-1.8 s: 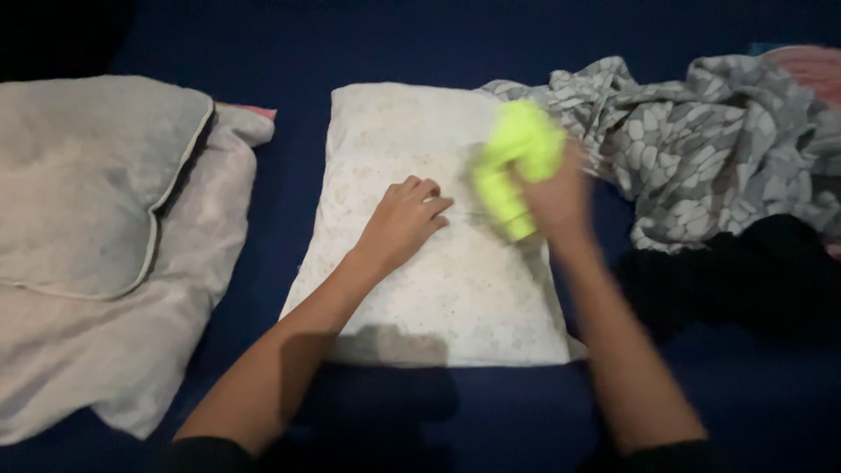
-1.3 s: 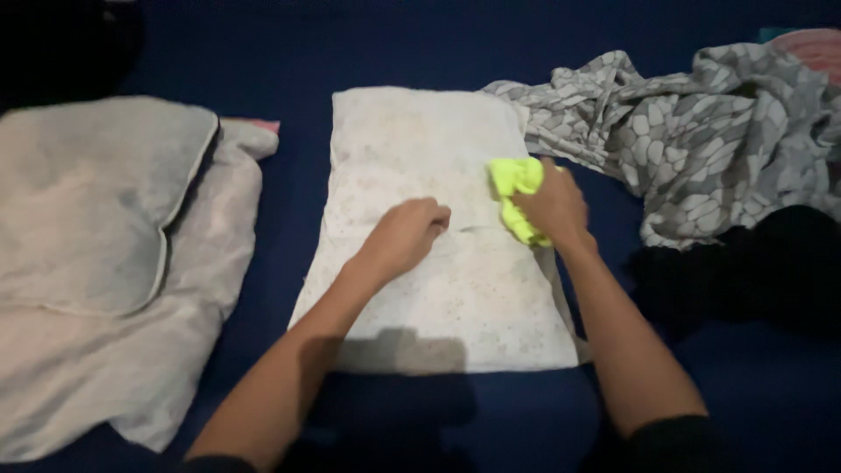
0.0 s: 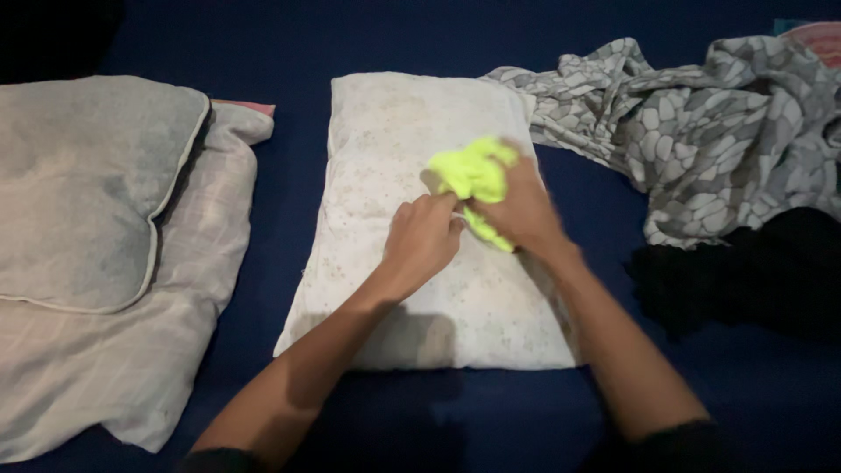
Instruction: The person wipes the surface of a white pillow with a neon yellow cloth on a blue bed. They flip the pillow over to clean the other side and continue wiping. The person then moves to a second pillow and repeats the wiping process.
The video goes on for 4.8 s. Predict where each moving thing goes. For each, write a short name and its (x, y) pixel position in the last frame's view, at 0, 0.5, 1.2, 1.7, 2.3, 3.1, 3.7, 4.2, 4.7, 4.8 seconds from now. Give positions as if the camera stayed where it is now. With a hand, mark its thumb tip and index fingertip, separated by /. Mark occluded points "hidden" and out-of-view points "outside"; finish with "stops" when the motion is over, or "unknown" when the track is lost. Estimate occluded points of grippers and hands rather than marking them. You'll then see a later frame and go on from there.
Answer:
neon yellow cloth: (476, 181) (537, 175) (458, 186) (437, 168) (418, 169) (467, 74) (406, 54) (379, 130) (401, 55) (360, 71)
left hand: (458, 221)/(457, 209) (469, 221)/(454, 218) (470, 234)/(460, 235) (462, 231)/(444, 242) (463, 232)/(446, 244) (458, 231)/(444, 246) (467, 234)/(447, 248) (427, 254)/(430, 224) (431, 246)/(433, 247) (435, 248)/(437, 247)
right hand: (481, 189)/(503, 142) (521, 181)/(552, 144) (467, 213)/(463, 173) (452, 193)/(457, 151) (439, 199)/(412, 164) (455, 86)/(461, 44) (391, 77)/(404, 15) (397, 149)/(378, 113) (391, 77)/(403, 52) (356, 99)/(361, 57)

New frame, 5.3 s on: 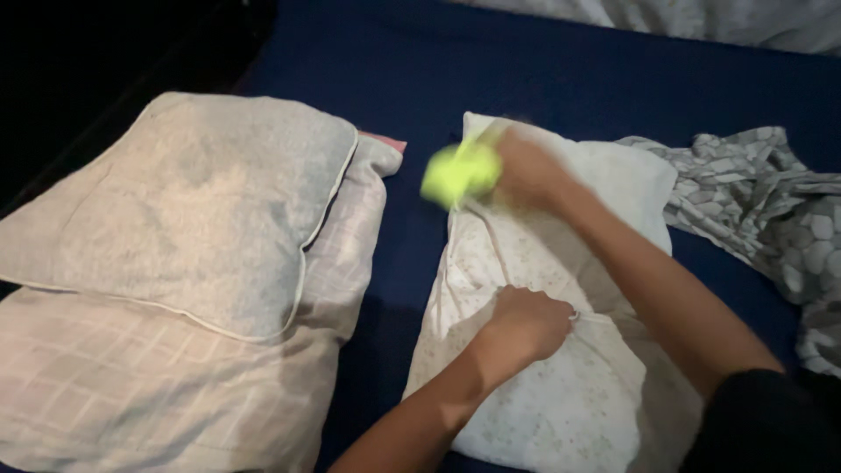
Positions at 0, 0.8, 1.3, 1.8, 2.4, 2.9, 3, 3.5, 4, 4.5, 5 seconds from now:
neon yellow cloth: (464, 172) (486, 115) (484, 130) (539, 166) (614, 177) (601, 181) (644, 174) (657, 172) (662, 205) (646, 194) (622, 185)
left hand: (564, 326)/(562, 324) (561, 322)/(559, 332) (558, 322)/(557, 328) (561, 320)/(552, 324) (575, 306)/(538, 314) (579, 307)/(542, 313) (582, 307)/(546, 312) (581, 310)/(549, 269) (582, 319)/(547, 277) stops
right hand: (493, 168)/(498, 143) (487, 137)/(493, 107) (497, 149)/(510, 106) (558, 186)/(562, 141) (606, 200)/(626, 161) (598, 198)/(617, 165) (622, 181)/(640, 144) (636, 182)/(665, 152) (654, 203)/(677, 178) (639, 197)/(667, 178) (616, 196)/(640, 173)

